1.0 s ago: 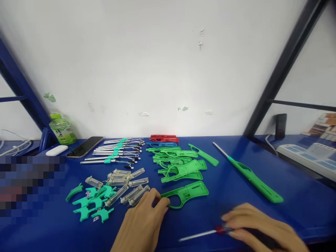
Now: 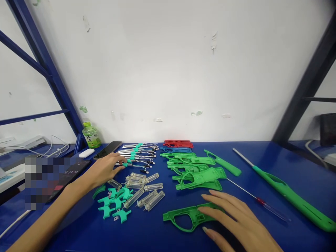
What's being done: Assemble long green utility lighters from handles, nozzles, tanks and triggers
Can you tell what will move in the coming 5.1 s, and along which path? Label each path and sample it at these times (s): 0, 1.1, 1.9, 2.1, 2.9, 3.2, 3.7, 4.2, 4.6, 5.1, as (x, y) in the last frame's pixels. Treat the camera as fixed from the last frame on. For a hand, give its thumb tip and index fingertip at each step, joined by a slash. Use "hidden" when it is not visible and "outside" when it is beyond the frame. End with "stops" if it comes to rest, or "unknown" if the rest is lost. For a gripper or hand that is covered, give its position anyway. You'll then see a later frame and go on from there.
green lighter handle shell: (195, 215) (197, 236) (199, 239) (199, 239) (201, 242) (200, 239) (199, 239) (198, 239) (197, 242) (197, 243)
metal nozzle with teal collar and wires: (126, 165) hidden (151, 237) (152, 238) (156, 237) (156, 237) (156, 236) (155, 236) (151, 235) (127, 232)
right hand: (207, 227)/(200, 210) (207, 243)/(203, 232) (210, 245)/(204, 236) (210, 246)/(204, 236) outside/(206, 240) (205, 248)/(203, 245) (209, 240)/(205, 242) (209, 246)/(206, 246) (209, 247)/(207, 249) (209, 247)/(206, 246)

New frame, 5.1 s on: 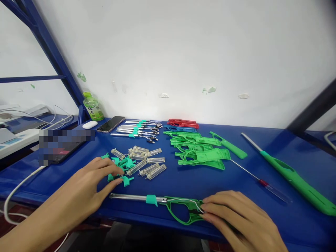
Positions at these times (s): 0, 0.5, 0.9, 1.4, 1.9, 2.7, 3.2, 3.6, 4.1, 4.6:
green lighter handle shell: (195, 209) (197, 209) (198, 210) (198, 210) (199, 210) (200, 209) (199, 208) (201, 207) stops
teal plastic trigger: (126, 181) (127, 173) (182, 206) (187, 207) (187, 207) (191, 209) stops
left hand: (124, 176)/(123, 176) (121, 174)/(121, 171) (163, 201)/(178, 201) (170, 198)/(183, 205) (170, 196)/(184, 201) (167, 199)/(186, 202) (169, 199)/(186, 201) (178, 199)/(185, 202) (180, 199)/(187, 199) (172, 198)/(187, 199)
right hand: (208, 214)/(203, 212) (208, 213)/(204, 213) (205, 210)/(202, 211) (205, 211)/(202, 211) (206, 210)/(202, 211) (208, 210)/(203, 213) (207, 208)/(203, 213) (208, 205)/(204, 211) stops

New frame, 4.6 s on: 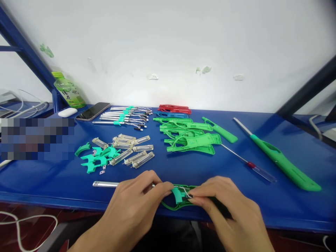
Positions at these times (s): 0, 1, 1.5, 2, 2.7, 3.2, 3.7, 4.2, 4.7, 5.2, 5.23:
metal nozzle with teal collar and wires: (107, 184) (107, 184) (107, 184) (107, 184) (113, 180) (109, 187) (108, 188) (108, 188) (106, 188) (152, 188) (152, 188)
left hand: (158, 187)/(174, 187) (166, 187)/(171, 191) (165, 186)/(168, 190) (165, 186)/(169, 190) (162, 183)/(170, 185) (152, 185)/(171, 186) (164, 194)/(171, 190) (171, 197)/(171, 194) (163, 193)/(172, 191) (145, 185)/(155, 189) (145, 185)/(155, 189)
right hand: (194, 192)/(193, 201) (193, 195)/(194, 202) (203, 195)/(197, 209) (198, 196)/(195, 208) (198, 195)/(192, 202) (197, 194)/(191, 197) (195, 198)/(189, 201) (197, 201)/(189, 203) (194, 200)/(187, 197) (197, 200)/(191, 193) (197, 199)/(191, 192)

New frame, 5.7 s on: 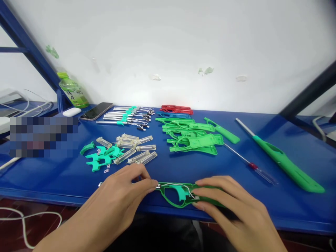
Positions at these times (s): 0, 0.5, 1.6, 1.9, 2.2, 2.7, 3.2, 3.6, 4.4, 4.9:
green lighter handle shell: (192, 193) (194, 193) (160, 210) stops
metal nozzle with teal collar and wires: (157, 186) (143, 182) (142, 185) stops
clear plastic fuel tank: (148, 158) (148, 158) (148, 158) (148, 158) (148, 158) (150, 163) (146, 152) (139, 149) (132, 151) (130, 152)
small metal lever clip: (107, 171) (107, 171) (107, 171) hidden hidden hidden hidden (120, 145) (114, 147) (112, 149)
left hand: (142, 183)/(160, 188) (138, 185)/(164, 187) (104, 156)/(107, 160) unknown
right hand: (199, 199)/(194, 198) (198, 196)/(194, 191) (230, 150)/(221, 135) (227, 153)/(222, 135) (201, 151)/(196, 141) (155, 163)/(148, 165) (149, 154)/(146, 153) (138, 153)/(134, 154) (128, 157)/(126, 157) (127, 162)/(115, 155)

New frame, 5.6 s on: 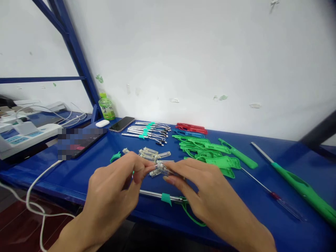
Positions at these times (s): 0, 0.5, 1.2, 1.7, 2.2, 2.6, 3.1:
green lighter handle shell: (195, 218) (195, 218) (214, 213) (211, 209) (209, 209) (209, 209) (209, 205)
metal nozzle with teal collar and wires: (165, 197) (165, 195) (135, 191) stops
clear plastic fuel tank: (165, 169) (234, 168) (223, 215) (218, 219) (217, 222) (221, 225) (221, 212)
left hand: (145, 164)/(138, 182) (181, 197)/(190, 199) (179, 195)/(189, 203) (176, 195)/(196, 199) (177, 195)/(192, 201) (175, 197)/(192, 203) (174, 196)/(193, 200)
right hand: (168, 175)/(163, 179) (223, 179)/(217, 168) (224, 202)/(213, 208) (219, 201)/(211, 204) (212, 207)/(211, 207) (220, 206)/(207, 202) (218, 191)/(208, 195)

